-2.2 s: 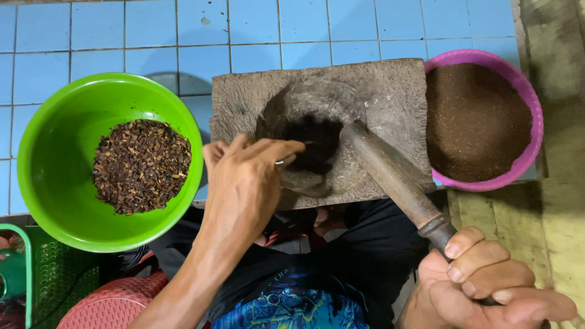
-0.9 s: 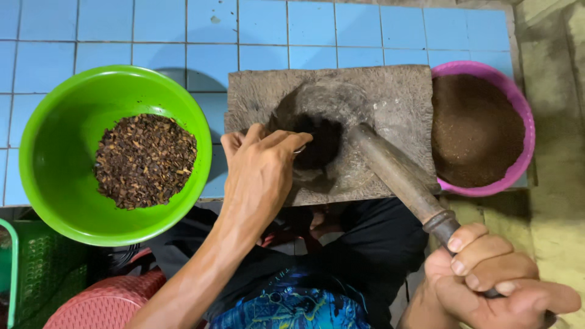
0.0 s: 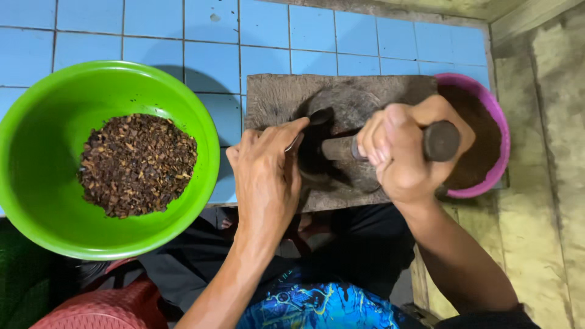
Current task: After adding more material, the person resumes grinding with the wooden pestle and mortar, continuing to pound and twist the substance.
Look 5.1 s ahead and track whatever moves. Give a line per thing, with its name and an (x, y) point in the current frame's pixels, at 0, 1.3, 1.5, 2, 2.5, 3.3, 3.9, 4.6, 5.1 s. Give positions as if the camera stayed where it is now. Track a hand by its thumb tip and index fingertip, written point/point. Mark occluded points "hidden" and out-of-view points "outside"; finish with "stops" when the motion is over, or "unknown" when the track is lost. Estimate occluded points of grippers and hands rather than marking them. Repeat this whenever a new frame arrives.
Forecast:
wooden pestle: (375, 146) (452, 220) (447, 221) (451, 223) (458, 222) (454, 223) (453, 223) (442, 171) (411, 175)
metal spoon: (305, 128) (319, 151) (327, 162) (345, 149) (344, 137) (346, 126) (328, 151) (311, 127) (305, 124)
left hand: (287, 151)/(309, 120) (311, 156)/(325, 144) (312, 166)/(330, 155) (337, 149)/(351, 141) (336, 136)/(336, 132) (340, 126)/(346, 120) (325, 155)/(335, 148) (301, 137)/(313, 122) (298, 133)/(308, 119)
right hand: (394, 110)/(390, 146) (472, 264)/(540, 306) (508, 282)/(507, 299) (576, 309)/(523, 312) (576, 314)/(543, 319) (572, 314)/(544, 315) (574, 313)/(544, 314) outside/(508, 210) (489, 168)/(457, 198)

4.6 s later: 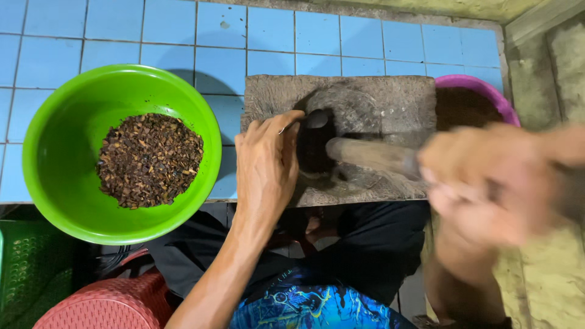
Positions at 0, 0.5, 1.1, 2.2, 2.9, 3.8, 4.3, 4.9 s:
wooden pestle: (411, 160) (394, 169) (378, 176) (444, 211) (440, 213) (437, 213) (433, 212) (394, 164)
metal spoon: (301, 123) (295, 120) (296, 121) (319, 150) (327, 130) (327, 122) (319, 138) (293, 124)
left hand: (291, 132)/(303, 118) (288, 129)/(298, 115) (289, 127)/(300, 110) (322, 152)/(331, 143) (328, 132)/(335, 127) (321, 118)/(329, 111) (316, 139)/(329, 133) (282, 132)/(296, 116)
right hand: (550, 198)/(477, 199) (468, 161)/(439, 192) (431, 184)/(426, 198) (553, 323)/(530, 290) (564, 301)/(496, 294) (557, 308)/(492, 295) (554, 307)/(499, 298) (494, 170)/(435, 200)

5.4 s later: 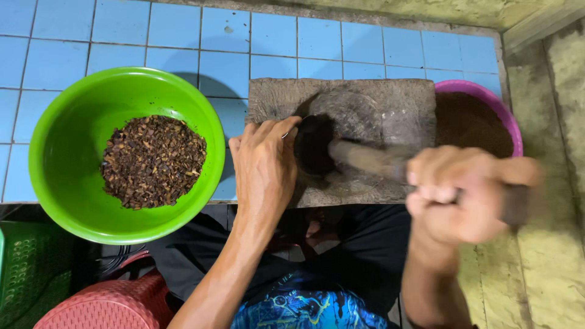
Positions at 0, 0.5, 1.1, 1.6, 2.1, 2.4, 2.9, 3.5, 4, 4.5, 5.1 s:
wooden pestle: (402, 168) (377, 163) (427, 213) (426, 219) (427, 218) (432, 212) (420, 138) (414, 152) (383, 153) (389, 202) (422, 209)
metal spoon: (296, 128) (301, 124) (325, 164) (331, 138) (319, 121) (319, 134) (295, 130) (290, 129) (293, 126) (319, 124) (336, 169)
left hand: (288, 136)/(300, 120) (292, 134)/(306, 117) (320, 163)/(332, 152) (331, 139)/(337, 131) (316, 122)/(323, 116) (317, 137)/(327, 129) (291, 134)/(301, 121) (285, 134)/(295, 119) (289, 131)/(298, 117) (317, 127)/(325, 110) (322, 173)/(339, 158)
right hand: (514, 203)/(446, 191) (403, 141)/(402, 180) (554, 298)/(505, 294) (536, 305)/(502, 307) (538, 300)/(507, 307) (555, 294)/(525, 287) (496, 137)/(529, 122) (520, 140)/(482, 174) (432, 128)/(427, 154) (422, 207)/(430, 227) (485, 238)/(461, 264)

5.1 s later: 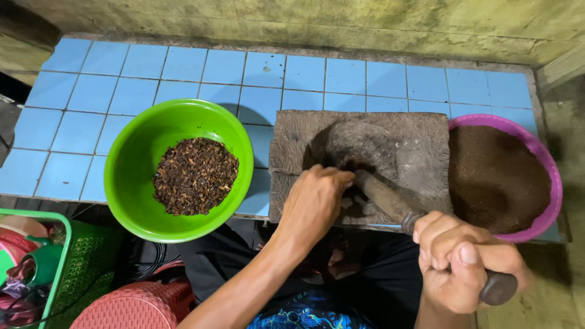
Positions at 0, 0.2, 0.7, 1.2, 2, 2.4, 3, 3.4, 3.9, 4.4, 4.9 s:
wooden pestle: (413, 221) (412, 224) (360, 208) (275, 230) (340, 199) (429, 204) (443, 206) (450, 230) (450, 230) (411, 178) (387, 171)
metal spoon: (347, 187) (355, 158) hidden hidden hidden hidden (319, 165) (336, 165) (312, 161) (315, 159) (309, 149)
left hand: (334, 190)/(351, 178) (345, 160)/(359, 149) (319, 164)/(306, 136) (183, 239)/(189, 195) (233, 222)/(226, 180) (305, 181)/(289, 165) (317, 173)/(314, 179) (322, 173)/(323, 173) (313, 167)/(310, 163) (317, 156)/(313, 154) (304, 155)/(312, 144)
right hand: (465, 248)/(451, 276) (469, 255)/(464, 272) (379, 206)/(388, 241) (247, 224)/(272, 235) (310, 183)/(311, 177) (519, 194)/(495, 198) (533, 216)/(526, 218) (578, 316)/(572, 282) (581, 314)/(565, 283) (533, 176)/(479, 215) (439, 145)/(427, 179)

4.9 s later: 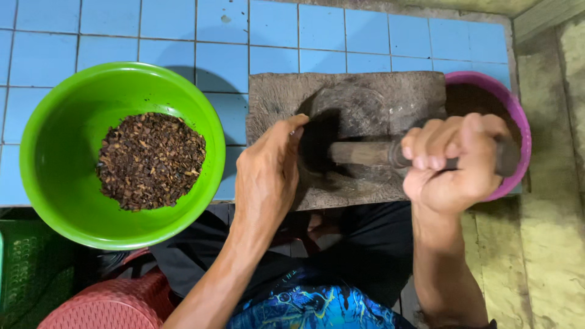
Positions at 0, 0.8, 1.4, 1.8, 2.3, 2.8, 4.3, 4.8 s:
wooden pestle: (399, 154) (417, 181) (449, 222) (453, 221) (452, 223) (456, 216) (401, 175) (463, 219)
metal spoon: (300, 129) (320, 131) (352, 138) (332, 147) (340, 137) (331, 147) hidden (338, 177)
left hand: (295, 136)/(304, 122) (307, 140)/(325, 121) (342, 136)/(357, 128) (308, 164)/(338, 139) (338, 134)/(349, 128) (316, 149)/(339, 139) (303, 149)/(323, 130) (336, 151)/(349, 142)
right hand: (468, 122)/(446, 162) (505, 188)/(479, 207) (486, 261)/(547, 300) (559, 315)/(540, 309) outside/(539, 308) (463, 267)/(553, 296) (486, 172)/(454, 198) outside/(553, 299)

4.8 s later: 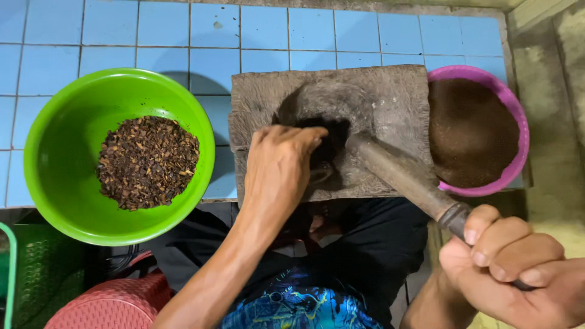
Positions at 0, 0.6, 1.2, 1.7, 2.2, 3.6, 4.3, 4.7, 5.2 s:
wooden pestle: (437, 204) (435, 203) (434, 200) (434, 201) (431, 202) (390, 128) (393, 127) (332, 141) (357, 146)
metal spoon: (315, 166) (314, 153) (301, 133) (291, 149) (317, 135) (282, 123) (272, 122) (272, 125) (286, 127)
left hand: (312, 141)/(326, 133) (305, 155)/(319, 152) (293, 130)/(315, 119) (273, 155)/(293, 143) (309, 132)/(324, 131) (265, 148)/(282, 118) (262, 147)/(275, 114) (262, 146)/(273, 118) (271, 134)/(291, 112)
right hand: (568, 320)/(525, 280) (550, 278)/(517, 278) (559, 285)/(506, 278) (553, 281)/(516, 281) (554, 288)/(511, 283) (409, 145)/(470, 126) (492, 109)/(485, 138) (348, 119)/(355, 165) (399, 126)/(401, 157)

